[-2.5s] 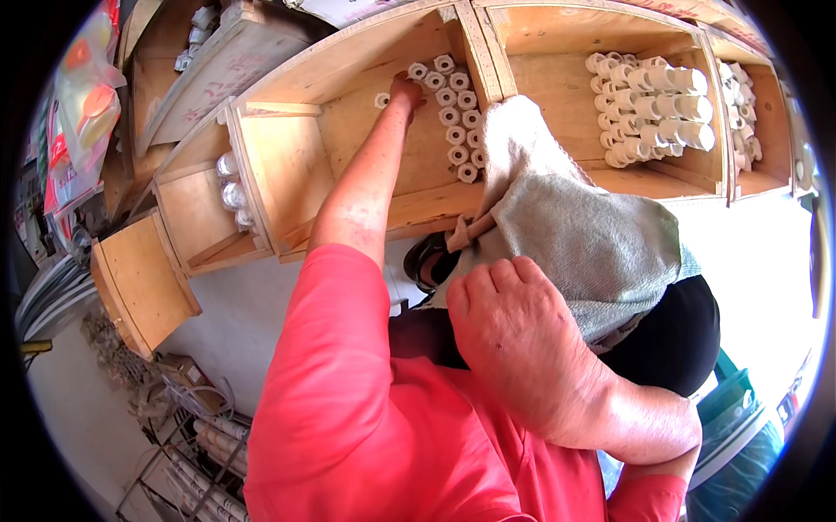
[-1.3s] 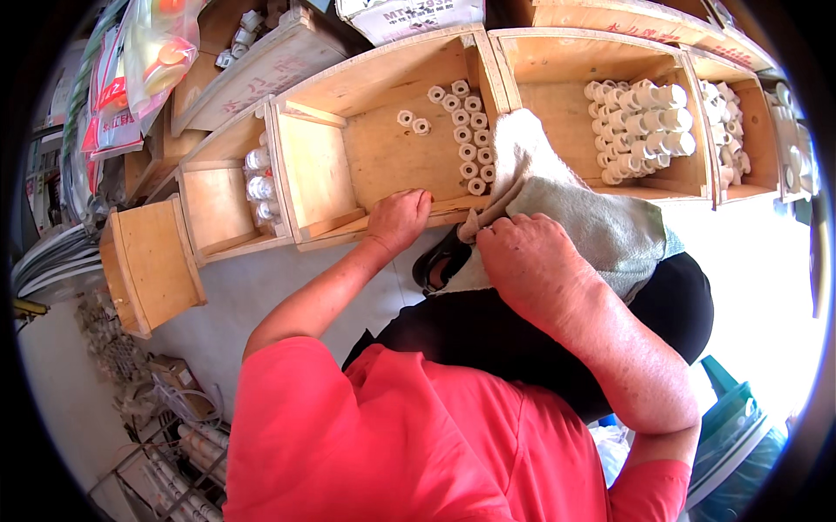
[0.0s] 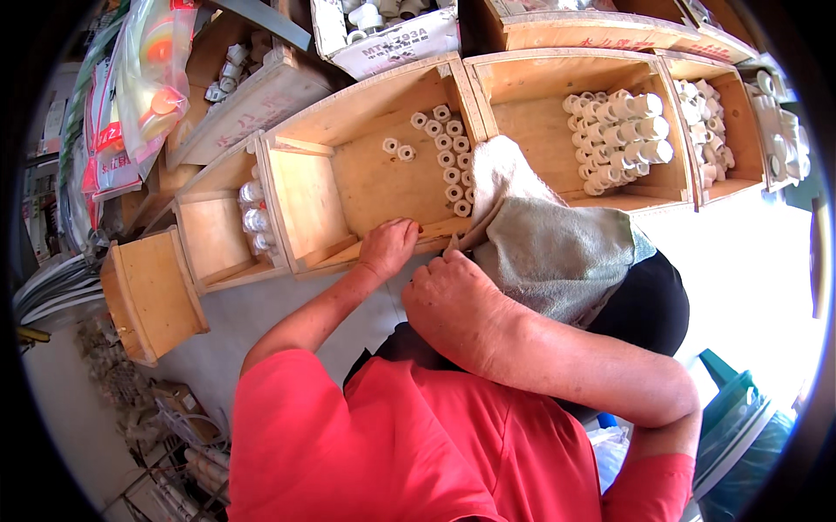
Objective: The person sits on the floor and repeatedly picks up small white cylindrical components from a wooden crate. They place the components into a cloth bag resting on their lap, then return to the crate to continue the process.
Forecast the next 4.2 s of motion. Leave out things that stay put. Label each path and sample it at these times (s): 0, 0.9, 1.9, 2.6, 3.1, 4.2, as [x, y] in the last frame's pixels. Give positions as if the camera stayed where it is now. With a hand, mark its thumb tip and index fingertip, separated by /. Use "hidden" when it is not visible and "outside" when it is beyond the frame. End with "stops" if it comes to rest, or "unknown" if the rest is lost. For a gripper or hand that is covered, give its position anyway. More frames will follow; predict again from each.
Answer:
left hand: [415, 225]/[411, 232] [456, 190]/[446, 190] [636, 124]/[638, 117] [659, 152]/[652, 131] [658, 143]/[645, 121] [404, 169]/[396, 175]
right hand: [436, 310]/[439, 304] [466, 294]/[466, 285] [425, 318]/[421, 290] [446, 267]/[413, 269] [460, 234]/[405, 241] [466, 289]/[468, 281]

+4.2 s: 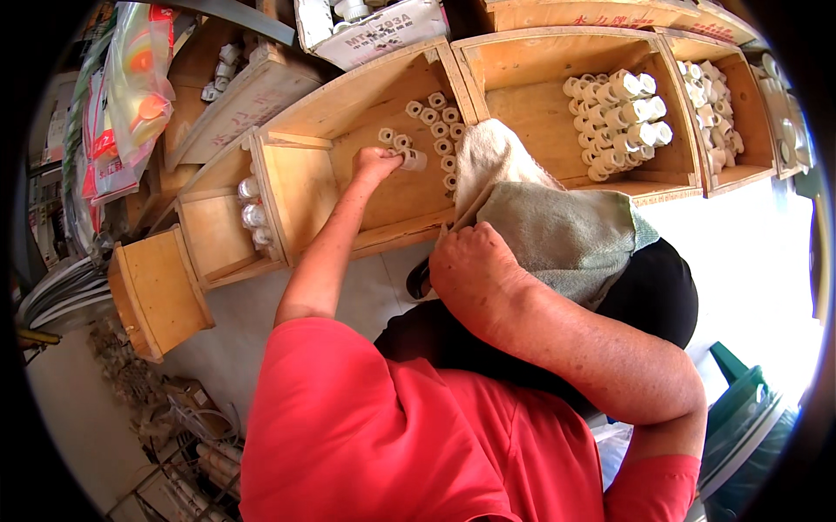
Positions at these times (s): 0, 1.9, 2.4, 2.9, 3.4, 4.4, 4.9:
small white plastic pipe fitting: [396, 155] [398, 161] [407, 158] [422, 154] stops
small white plastic pipe fitting: [408, 158] [418, 175] stops
small white plastic pipe fitting: [418, 162] [430, 179] stops
left hand: [401, 158]/[393, 164] [398, 169]/[381, 157] [405, 166]/[394, 156] [415, 167]/[413, 157] [421, 167]/[417, 148] [411, 157]/[394, 142] [416, 155]/[406, 142]

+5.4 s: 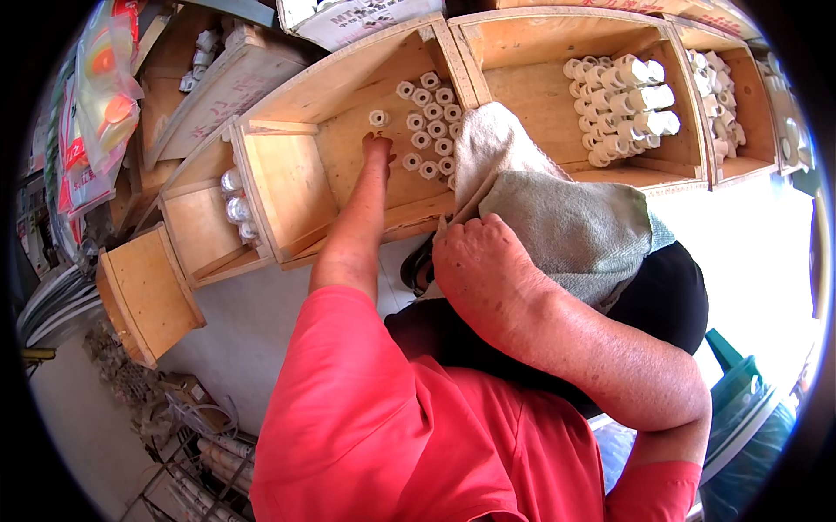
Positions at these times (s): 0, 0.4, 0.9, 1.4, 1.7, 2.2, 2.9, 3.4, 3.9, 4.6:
small white plastic pipe fitting: [378, 117] [395, 110] [404, 107] stops
small white plastic pipe fitting: [411, 162] [411, 162] [411, 162] hidden hidden hidden [421, 158] [426, 156] stops
left hand: [390, 141]/[373, 131] [395, 128]/[382, 117] [403, 120]/[392, 113] [435, 150]/[425, 154] [415, 152]/[405, 156] [428, 142]/[412, 141] [426, 147]/[420, 156] [405, 149]/[409, 153] [418, 164]/[420, 168] [430, 191]/[431, 196]
right hand: [464, 279]/[461, 266] [466, 279]/[463, 265] [468, 280]/[463, 266] [466, 268]/[467, 257] [452, 224]/[438, 194] [456, 107]/[454, 37] [393, 280]/[346, 238] [439, 295]/[438, 285] [462, 292]/[457, 281] [462, 293]/[460, 284]

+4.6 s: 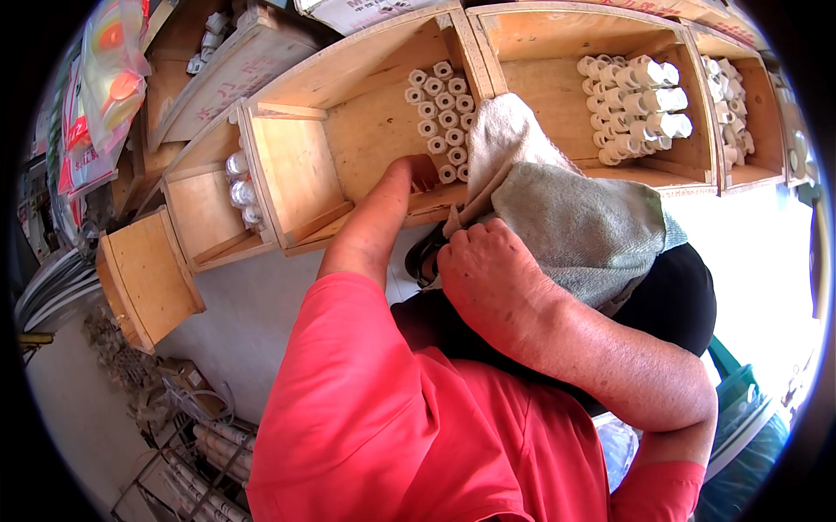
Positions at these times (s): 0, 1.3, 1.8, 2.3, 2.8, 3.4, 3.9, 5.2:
small white plastic pipe fitting: [427, 110] [427, 110] [427, 110] [427, 110] [428, 109] [430, 122] stops
left hand: [437, 182]/[438, 186] [428, 162]/[428, 160] [408, 145]/[411, 137] [414, 147]/[415, 132] [417, 133]/[416, 109] [412, 134]/[414, 114] [414, 134]/[416, 121] [417, 113]/[414, 100]

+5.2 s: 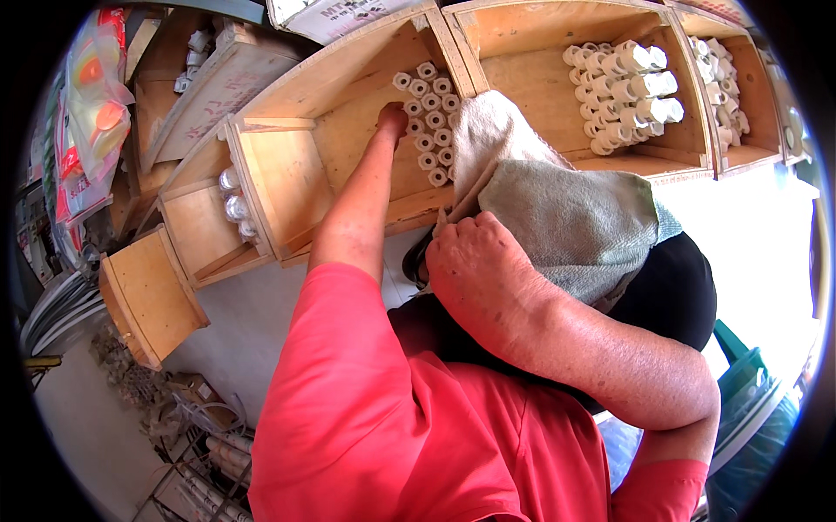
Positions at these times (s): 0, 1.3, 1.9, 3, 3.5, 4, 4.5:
left hand: [406, 115]/[403, 103] [418, 143]/[419, 148] [406, 138]/[401, 125] [396, 200]/[399, 206] stops
right hand: [463, 291]/[457, 267] [466, 275]/[467, 266] [463, 275]/[464, 266] [466, 271]/[461, 258] stops

